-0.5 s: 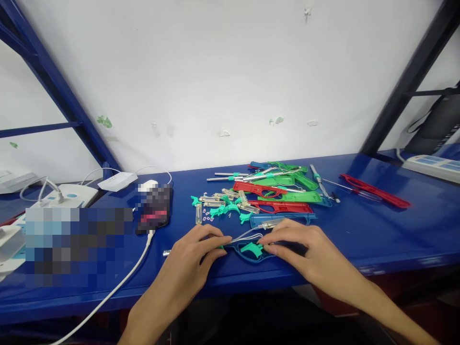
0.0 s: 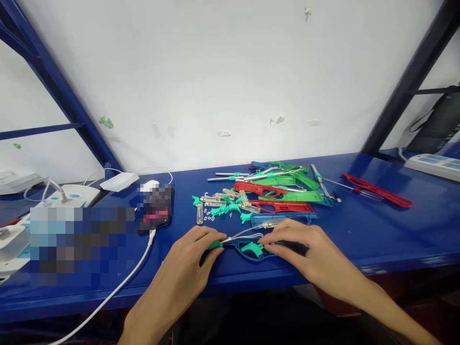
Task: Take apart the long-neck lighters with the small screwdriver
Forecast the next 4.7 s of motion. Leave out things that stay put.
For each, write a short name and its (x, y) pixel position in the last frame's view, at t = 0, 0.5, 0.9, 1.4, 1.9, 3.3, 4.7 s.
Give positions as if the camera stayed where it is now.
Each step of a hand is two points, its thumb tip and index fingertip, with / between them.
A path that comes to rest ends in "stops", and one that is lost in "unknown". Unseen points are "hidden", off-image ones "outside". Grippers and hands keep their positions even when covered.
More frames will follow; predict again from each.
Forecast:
opened blue long-neck lighter with green trigger: (249, 248) (250, 248) (249, 247) (250, 248) (250, 245) (266, 244) (260, 243)
left hand: (218, 245)/(228, 238) (218, 243)/(231, 243) (219, 243)/(232, 243) (220, 244)/(237, 242) (227, 249)/(237, 241) (262, 247)/(266, 249) (260, 247)/(253, 241)
right hand: (267, 246)/(257, 246) (267, 246)/(258, 247) (266, 245)/(259, 246) (266, 245)/(257, 244) (267, 245)/(259, 244) (278, 245)/(266, 236) (278, 243)/(272, 245)

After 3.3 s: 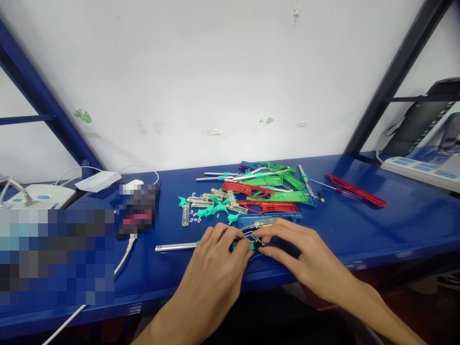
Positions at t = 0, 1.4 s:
left hand: (247, 250)/(252, 251) (245, 250)/(239, 244)
right hand: (263, 247)/(251, 238) (263, 246)/(257, 248)

